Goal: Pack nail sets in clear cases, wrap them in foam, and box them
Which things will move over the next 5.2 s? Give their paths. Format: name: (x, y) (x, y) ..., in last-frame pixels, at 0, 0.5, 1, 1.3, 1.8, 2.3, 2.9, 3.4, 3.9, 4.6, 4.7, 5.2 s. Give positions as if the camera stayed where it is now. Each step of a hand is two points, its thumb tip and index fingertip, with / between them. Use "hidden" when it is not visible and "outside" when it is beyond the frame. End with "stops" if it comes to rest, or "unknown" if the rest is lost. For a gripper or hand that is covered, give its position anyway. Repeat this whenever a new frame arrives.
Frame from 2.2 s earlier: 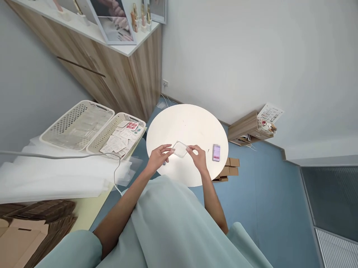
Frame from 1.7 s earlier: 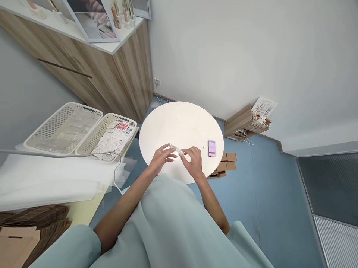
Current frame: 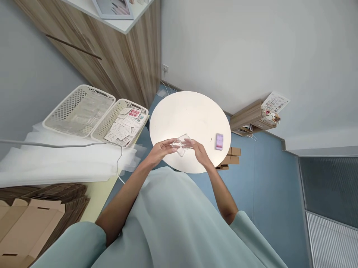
clear plastic case: (182, 145) (189, 142) (173, 148) (149, 151) (142, 154) (163, 148) (184, 146) (186, 145) (184, 147) (180, 148) (180, 147) (174, 146)
dark press-on nail set: (168, 150) (168, 150) (168, 150) (168, 150) (167, 151) (181, 141) (185, 149) (187, 150) (184, 153) (180, 147) (180, 147) (173, 146)
left hand: (178, 149)/(178, 139) (181, 153)/(182, 143) (173, 149)/(170, 142) (148, 152)/(145, 147) (137, 155)/(136, 149) (161, 149)/(160, 144) (181, 145)/(182, 140) (184, 144)/(185, 139) (181, 145)/(182, 141) (178, 142)/(179, 139) (179, 142)/(180, 139) (171, 151)/(168, 147)
right hand: (192, 140)/(183, 140) (196, 138)/(188, 143) (184, 137)/(180, 145) (169, 148)/(171, 145) (170, 154)/(171, 148) (184, 142)/(186, 141) (190, 148)/(189, 145) (192, 148)/(190, 146) (192, 132)/(190, 135) (186, 153)/(190, 148) (185, 152)/(188, 151) (177, 150)/(178, 152)

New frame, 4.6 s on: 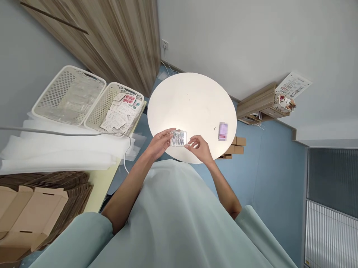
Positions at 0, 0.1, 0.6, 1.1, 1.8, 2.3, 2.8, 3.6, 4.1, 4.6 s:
clear plastic case: (178, 138) (178, 138) (172, 137) (162, 135) (161, 136) (161, 135) (161, 135) (161, 135) hidden hidden
dark press-on nail set: (178, 138) (178, 138) (171, 137) (161, 135) (162, 136) (161, 135) (161, 135) (161, 135) hidden hidden
white foam sheet: (67, 145) (67, 145) (67, 145) (67, 145) (67, 145) (67, 145) (67, 145) (62, 143) (105, 117) (147, 114)
left hand: (175, 133)/(177, 129) (175, 134)/(177, 130) (168, 142)/(165, 138) (157, 138)/(155, 137) (146, 138)/(148, 135) (96, 155)/(95, 151) unknown
right hand: (184, 145)/(189, 140) (183, 144)/(186, 142) (175, 141)/(176, 143) (163, 139)/(164, 140) (162, 135)/(163, 136) (115, 139)/(116, 139) (96, 154)/(94, 155) (84, 153)/(78, 152) (98, 128)/(109, 130) (145, 127)/(149, 128)

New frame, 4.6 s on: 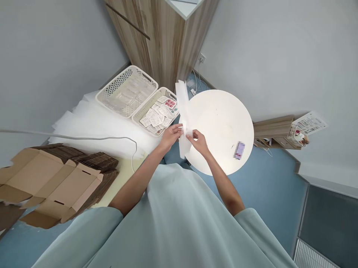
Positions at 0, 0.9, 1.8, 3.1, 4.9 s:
white foam sheet: (183, 121) (196, 134) (206, 140) (206, 144) (197, 135)
left hand: (185, 131)/(184, 126) (197, 138)/(194, 134) (184, 146)/(188, 138) (198, 154)/(202, 148) (191, 149)/(189, 148)
right hand: (187, 135)/(188, 135) (207, 138)/(205, 141) (215, 147)/(214, 148) (212, 158)/(213, 157) (198, 149)/(199, 150)

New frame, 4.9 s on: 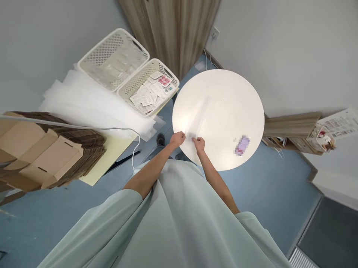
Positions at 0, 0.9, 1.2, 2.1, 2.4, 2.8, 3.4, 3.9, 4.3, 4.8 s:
white foam sheet: (196, 123) (173, 119) (176, 120) (188, 121) (189, 123) (192, 121) (188, 120) (189, 119) (190, 119) (186, 122)
left hand: (185, 137)/(185, 135) (168, 127)/(167, 131) unknown
right hand: (193, 137)/(194, 139) (175, 128)/(179, 129) (177, 130)/(181, 133) (190, 143)/(184, 135) (189, 145)/(184, 137) (189, 145)/(185, 137) (188, 134)/(188, 136) (189, 132)/(190, 129) (187, 137)/(186, 130) (187, 137)/(187, 132)

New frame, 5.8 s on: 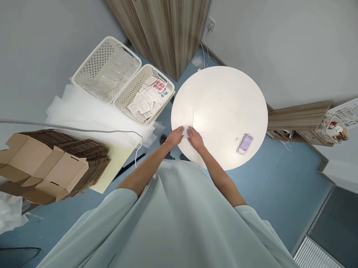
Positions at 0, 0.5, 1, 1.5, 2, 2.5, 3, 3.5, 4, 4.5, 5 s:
white foam sheet: (186, 124) (185, 133) (184, 128) (184, 130) (185, 139) (192, 135) (185, 132) (182, 132) stops
left hand: (182, 135)/(185, 129) (184, 144)/(183, 138) (181, 134)/(179, 138) (180, 134)/(178, 136) (177, 141)/(177, 139) (192, 140)/(190, 135) (183, 137)/(183, 132) (177, 134)/(178, 129) (137, 158)/(134, 150) (85, 175)/(71, 168) (89, 175)/(89, 171)
right hand: (189, 137)/(186, 129) (186, 147)/(186, 140) (189, 133)/(190, 133) (186, 137)/(185, 130) (183, 146)/(186, 140) (196, 139)/(197, 137) (189, 138)/(188, 137) (190, 139)/(189, 139) (178, 142)/(178, 142) (134, 158)/(136, 156) (77, 178)/(79, 178)

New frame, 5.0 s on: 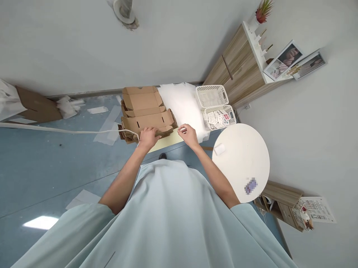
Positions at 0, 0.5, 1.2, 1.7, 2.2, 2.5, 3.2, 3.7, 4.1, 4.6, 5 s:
brown cardboard mailer box: (145, 112) (147, 110) (148, 105) (206, 103) (247, 150) (241, 163) (233, 163) stops
left hand: (164, 134)/(161, 132) (157, 129)/(159, 131) (153, 122)/(161, 117) (196, 124)/(209, 121) (227, 160)/(236, 164) (226, 169)/(231, 173) (216, 164)/(221, 163) (218, 162)/(218, 165) (219, 160)/(222, 156) (223, 158)/(223, 156) (223, 156)/(222, 155)
right hand: (179, 131)/(179, 131) (172, 133)/(171, 133) (164, 134)/(165, 133) (229, 122)/(229, 119) (253, 170)/(251, 172) (245, 178)/(243, 180) (237, 176)/(238, 174) (230, 168)/(235, 165) (222, 174)/(233, 167) stops

